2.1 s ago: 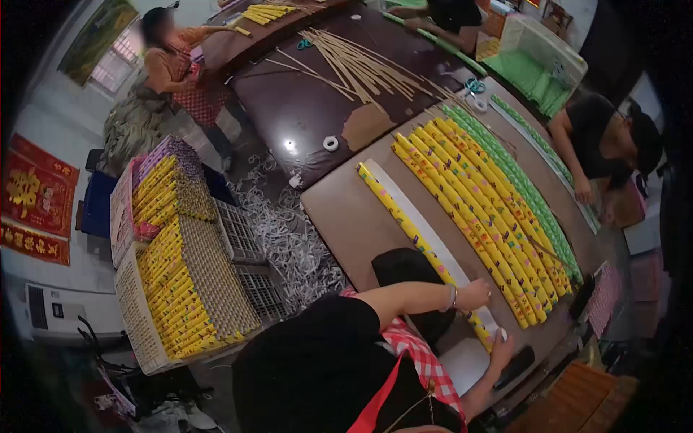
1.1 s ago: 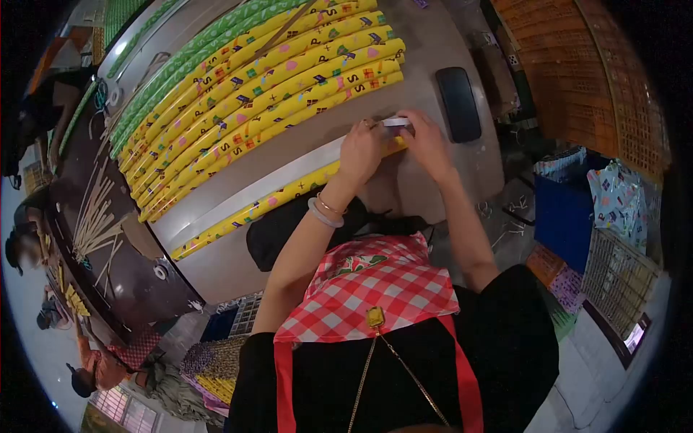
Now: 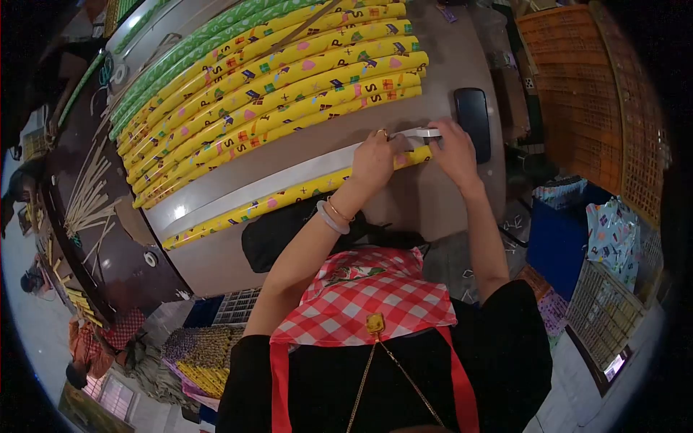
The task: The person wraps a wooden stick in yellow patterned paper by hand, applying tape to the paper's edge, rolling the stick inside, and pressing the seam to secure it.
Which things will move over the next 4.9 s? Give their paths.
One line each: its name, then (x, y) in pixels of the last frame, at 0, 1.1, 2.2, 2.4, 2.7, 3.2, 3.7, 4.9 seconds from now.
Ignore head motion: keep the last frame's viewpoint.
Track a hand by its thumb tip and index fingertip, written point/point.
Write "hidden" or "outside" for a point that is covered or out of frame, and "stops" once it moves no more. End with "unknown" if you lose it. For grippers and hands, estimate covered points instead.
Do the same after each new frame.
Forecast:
yellow paper roll with white flap: (295, 188) (293, 188) (277, 188) (264, 181) (254, 188) (275, 186) (292, 187) (291, 186)
left hand: (390, 153)/(403, 137) (403, 156)/(411, 133) (404, 152)/(398, 146) (409, 157)/(405, 150) (407, 167)/(400, 152) (413, 153)/(406, 142) (408, 143)/(407, 132) (405, 137)/(405, 131)
right hand: (434, 141)/(433, 127) (427, 137)/(437, 124) (418, 133)/(425, 123) (377, 137)/(381, 129) (372, 136)/(377, 130) (415, 131)/(418, 123) (428, 145)/(428, 130) (420, 139)/(418, 132)

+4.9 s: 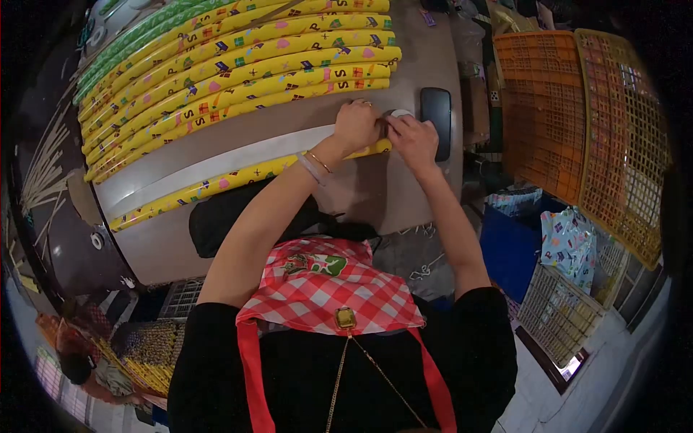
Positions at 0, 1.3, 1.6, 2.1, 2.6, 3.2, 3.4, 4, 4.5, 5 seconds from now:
white tape roll: (400, 117) (397, 117) (398, 119) (402, 97) (400, 86) stops
yellow paper roll with white flap: (247, 169) (237, 161) (237, 160) (235, 160) (219, 153) (219, 153) (219, 153) (219, 153) (231, 150) (239, 149)
left hand: (375, 124)/(375, 119) (373, 122)/(370, 121) (372, 121)/(372, 120) (363, 128)/(379, 103) (253, 229)/(250, 217) (254, 274)/(248, 265) (240, 272)/(234, 262) (175, 263)/(172, 255) (109, 212)/(108, 207) (117, 200)/(116, 194)
right hand: (391, 127)/(390, 120) (391, 132)/(387, 127) (393, 134)/(391, 129) (394, 111)/(404, 101) (405, 145)/(406, 139) (247, 274)/(239, 272) (270, 247)/(276, 246) (238, 228)/(245, 229) (206, 212)/(210, 208) (205, 153)/(206, 147)

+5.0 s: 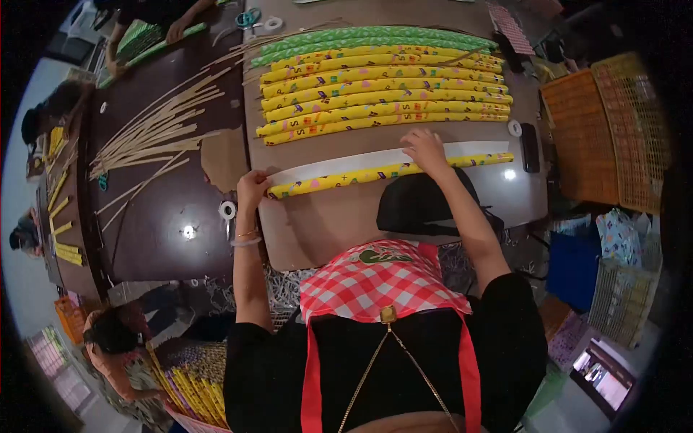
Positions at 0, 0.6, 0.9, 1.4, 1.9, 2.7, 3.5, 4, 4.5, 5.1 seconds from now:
yellow paper roll with white flap: (395, 167) (395, 165) (401, 163) (402, 165) (404, 165) (409, 163) (415, 165) stops
left hand: (269, 181)/(265, 175) (271, 180)/(265, 177) (274, 179)/(268, 174) (285, 180)/(280, 173) stops
right hand: (405, 149)/(406, 145) (454, 148)/(455, 143) (444, 167)/(443, 161) (445, 160)/(444, 155) (299, 182)/(299, 178) (291, 178)/(293, 174) stops

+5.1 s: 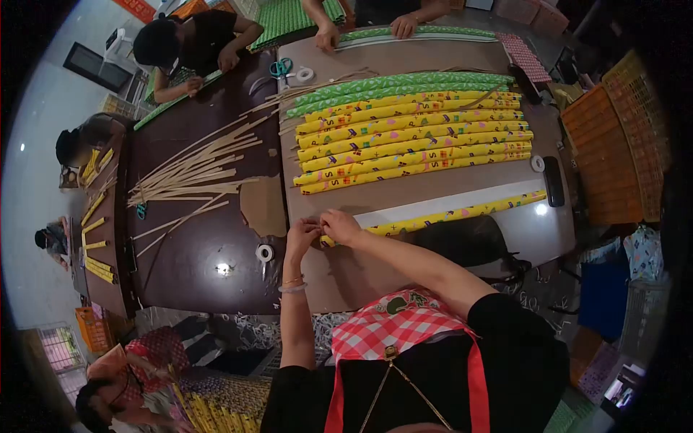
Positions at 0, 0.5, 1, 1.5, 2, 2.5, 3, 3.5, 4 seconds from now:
yellow paper roll with white flap: (442, 213) (444, 213) (432, 214) (424, 216) stops

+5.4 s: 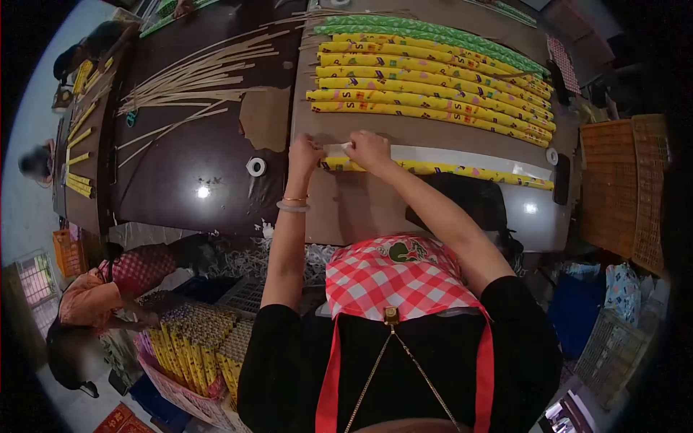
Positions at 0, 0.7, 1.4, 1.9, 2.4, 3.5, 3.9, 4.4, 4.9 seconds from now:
thin wooden stick: hidden (514, 76) (495, 77) (503, 67) (536, 59) (519, 229) (454, 248) (438, 209) (432, 198)
white tape backing strip: (341, 146) (543, 190) (518, 184) stops
left hand: (324, 150)/(312, 140) (317, 155)/(304, 144) (313, 149)/(306, 145) (329, 143)/(321, 137) (400, 129)/(400, 117) (438, 236)/(440, 228) (366, 250)/(363, 249) (370, 204)/(371, 185) (356, 181)/(363, 177)
right hand: (350, 146)/(357, 145) (570, 202)/(571, 204) (512, 76)/(506, 71) (532, 66)/(528, 64) (604, 66)/(600, 59) (649, 274)/(638, 277) (522, 240)/(525, 234) (410, 200)/(408, 205) (424, 196)/(423, 216)

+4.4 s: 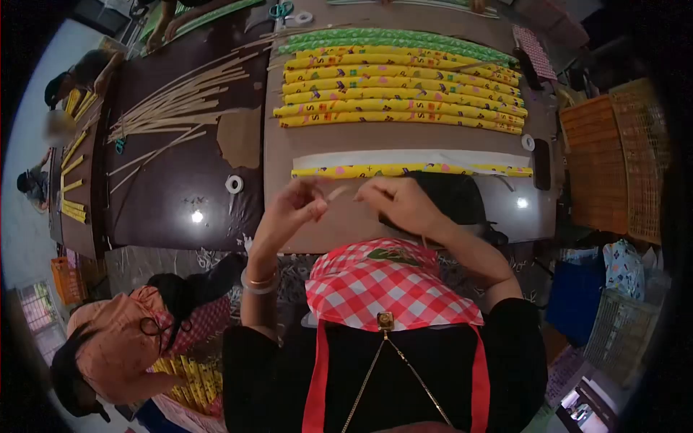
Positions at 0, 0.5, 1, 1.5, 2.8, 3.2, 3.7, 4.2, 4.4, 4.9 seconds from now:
thin wooden stick: (406, 206) (400, 197) (404, 207) (390, 183) (387, 180) (388, 177) (387, 176) (413, 174) stops
left hand: (325, 203)/(327, 186) (314, 184)/(323, 180) (322, 198)/(328, 201) (296, 182)/(299, 181) (297, 179)/(293, 179) (298, 178)/(294, 178) (298, 177)/(294, 179) (295, 178)/(290, 179) stops
right hand: (365, 195)/(365, 201) (380, 191)/(382, 210) (378, 202)/(382, 218) (373, 178)/(376, 186) (369, 171)/(375, 172) (369, 170)/(375, 171) (373, 170)/(380, 170) (405, 168)/(413, 169) stops

